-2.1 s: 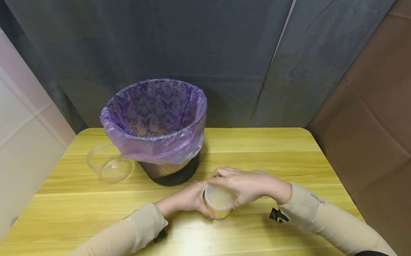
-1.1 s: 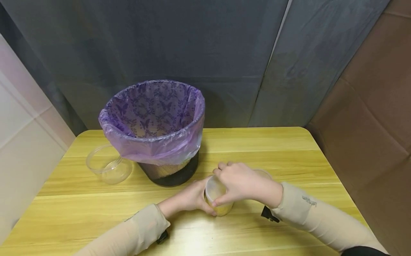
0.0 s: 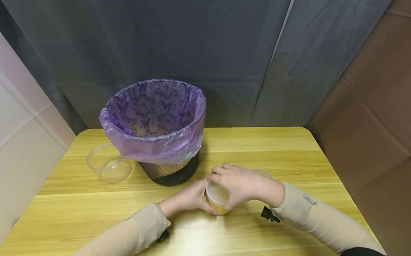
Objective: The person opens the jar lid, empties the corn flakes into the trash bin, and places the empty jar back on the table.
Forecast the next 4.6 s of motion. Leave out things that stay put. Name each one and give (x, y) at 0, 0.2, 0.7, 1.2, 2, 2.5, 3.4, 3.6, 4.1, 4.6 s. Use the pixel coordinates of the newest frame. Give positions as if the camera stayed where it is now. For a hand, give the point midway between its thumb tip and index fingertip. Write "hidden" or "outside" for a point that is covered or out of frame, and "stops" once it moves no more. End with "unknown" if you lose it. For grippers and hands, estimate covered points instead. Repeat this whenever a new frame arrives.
right hand: (207, 193) (208, 194) (208, 194) (204, 185) (209, 190) (208, 191) (205, 194) (204, 192) (207, 190) (209, 191)

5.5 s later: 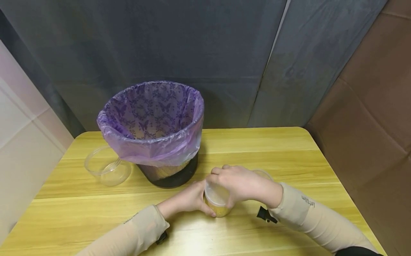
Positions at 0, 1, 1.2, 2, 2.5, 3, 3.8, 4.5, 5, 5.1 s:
clear plastic jar: (218, 205) (219, 205) (219, 205) (218, 205) (219, 201) (219, 197) stops
translucent round jar lid: (218, 191) (219, 191) (219, 191) (218, 191) (220, 182) (229, 163) (236, 155) (237, 161) (238, 164) (238, 165)
right hand: (209, 193) (203, 190) (206, 191) (207, 192) (210, 182) (217, 161) (224, 153) (225, 159) (226, 164) (226, 165)

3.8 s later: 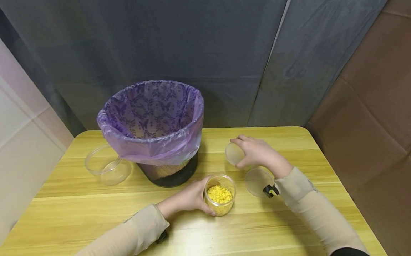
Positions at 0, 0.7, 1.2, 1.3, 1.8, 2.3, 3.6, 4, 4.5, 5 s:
clear plastic jar: (220, 196) (220, 195) (220, 195) (220, 195) (219, 195) (210, 194) (190, 194) (181, 192) (167, 187) (152, 179)
translucent round jar lid: (236, 154) (237, 160) (238, 164) stops
left hand: (209, 195) (209, 195) (209, 195) (209, 195) (208, 194) (200, 193) (179, 195) (171, 192) (156, 186) (143, 180)
right hand: (224, 152) (225, 158) (226, 164) (226, 164) (226, 165) (226, 165) (211, 128) (205, 118) (196, 107) (191, 105)

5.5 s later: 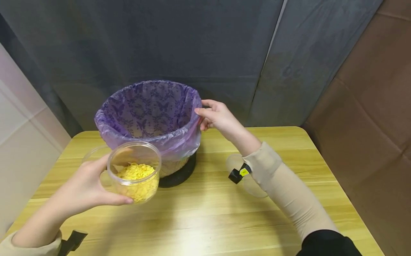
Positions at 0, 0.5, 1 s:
clear plastic jar: (135, 172) (117, 168) (101, 154)
left hand: (127, 176) (109, 173) (91, 159)

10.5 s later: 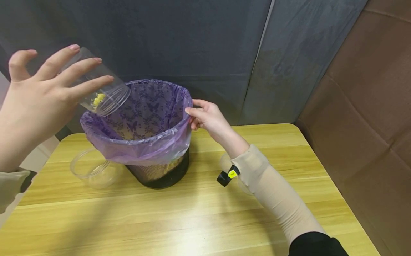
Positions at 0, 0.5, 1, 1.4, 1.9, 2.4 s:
clear plastic jar: (96, 82) (97, 84) (101, 86) (99, 88) (99, 91) hidden
left hand: (80, 86) (78, 88) (55, 73) (71, 75) (85, 91) unknown

